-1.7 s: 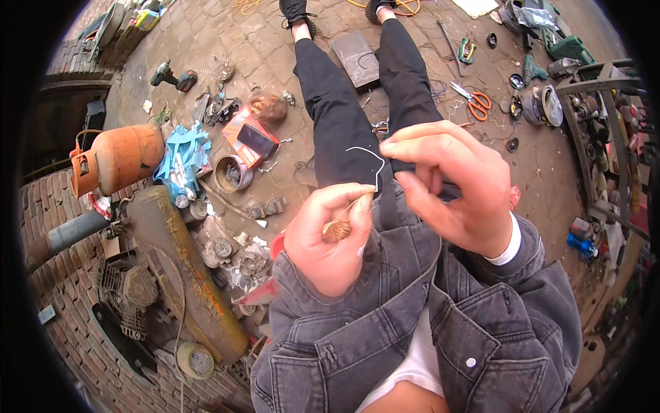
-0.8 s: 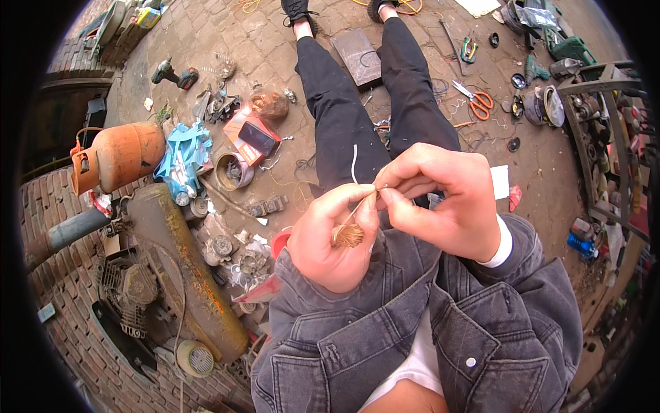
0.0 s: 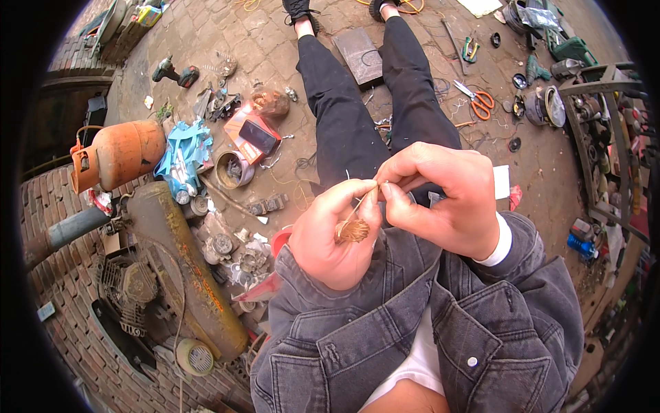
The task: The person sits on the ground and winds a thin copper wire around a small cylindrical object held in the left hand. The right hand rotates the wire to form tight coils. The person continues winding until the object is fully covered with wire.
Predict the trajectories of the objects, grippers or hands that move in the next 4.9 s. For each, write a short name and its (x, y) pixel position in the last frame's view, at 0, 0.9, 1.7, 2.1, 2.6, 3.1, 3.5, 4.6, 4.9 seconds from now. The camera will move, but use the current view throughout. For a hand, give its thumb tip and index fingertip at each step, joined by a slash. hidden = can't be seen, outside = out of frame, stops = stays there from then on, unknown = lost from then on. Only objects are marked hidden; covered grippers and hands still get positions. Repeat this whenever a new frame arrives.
small copper wire bundle with white tail: (353, 230) (339, 245) (343, 234) (353, 230) (361, 224) (356, 221) (360, 220) (333, 206) (338, 212)
left hand: (375, 200)/(361, 181) (359, 200)/(346, 189) (371, 200)/(365, 182) (377, 198)/(370, 178) (381, 199)/(375, 181) (380, 192)/(373, 180) (382, 196)/(375, 181) (375, 198)/(372, 191) (376, 204)/(375, 190)
right hand: (392, 187)/(388, 178) (387, 203)/(371, 165) (395, 184)/(395, 170) (400, 187)/(393, 177) (412, 191)/(403, 182) (406, 188)/(397, 178) (405, 188)/(399, 183) (400, 206)/(401, 200) (402, 204)/(404, 199)

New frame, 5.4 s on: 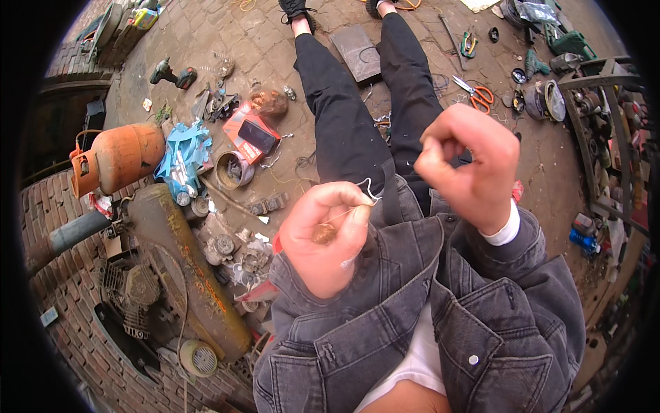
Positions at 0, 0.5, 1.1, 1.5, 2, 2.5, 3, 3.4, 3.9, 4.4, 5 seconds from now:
small copper wire bundle with white tail: (324, 233) (321, 206) (347, 166) (352, 178) (386, 182) (383, 172) (370, 187) (369, 197) (366, 203) (365, 207) (356, 211)
left hand: (368, 208)/(365, 191) (360, 190)/(360, 180) (342, 180)/(359, 141) (373, 187)/(346, 157) (386, 192)/(392, 161) (383, 186)/(384, 165) (383, 191)/(379, 166) (385, 204)/(379, 175) (376, 206)/(370, 184) (384, 203)/(380, 193) (380, 197)/(375, 190)
right hand: (429, 149)/(430, 149) (388, 194)/(376, 175) (399, 194)/(390, 188) (401, 196)/(393, 191) (408, 180)/(399, 174) (407, 180)/(403, 172) (404, 175)/(404, 163) (401, 176)/(401, 163) (399, 182)/(397, 174) (394, 178)/(389, 168) (398, 192)/(388, 173)

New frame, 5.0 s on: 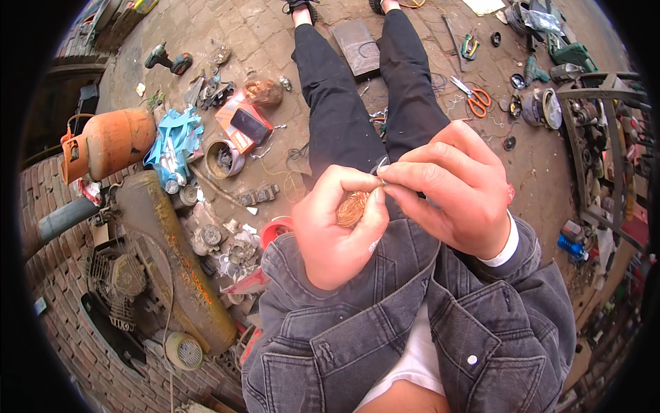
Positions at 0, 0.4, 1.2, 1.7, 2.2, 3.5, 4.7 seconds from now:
small copper wire bundle with white tail: (354, 206) (355, 206) (353, 204) (360, 205) (357, 207) (357, 167) (361, 166)
left hand: (379, 193)/(374, 186) (380, 192)/(375, 185) (379, 189)/(373, 183) (386, 191)/(380, 185) (383, 198)/(378, 190) (369, 169)/(357, 135) (370, 181)/(356, 147)
right hand: (398, 189)/(391, 170) (396, 182)/(397, 174) (405, 152)/(406, 145) (424, 129)/(430, 121) (502, 81)/(503, 67) (389, 195)/(391, 191) (400, 184)/(394, 174)

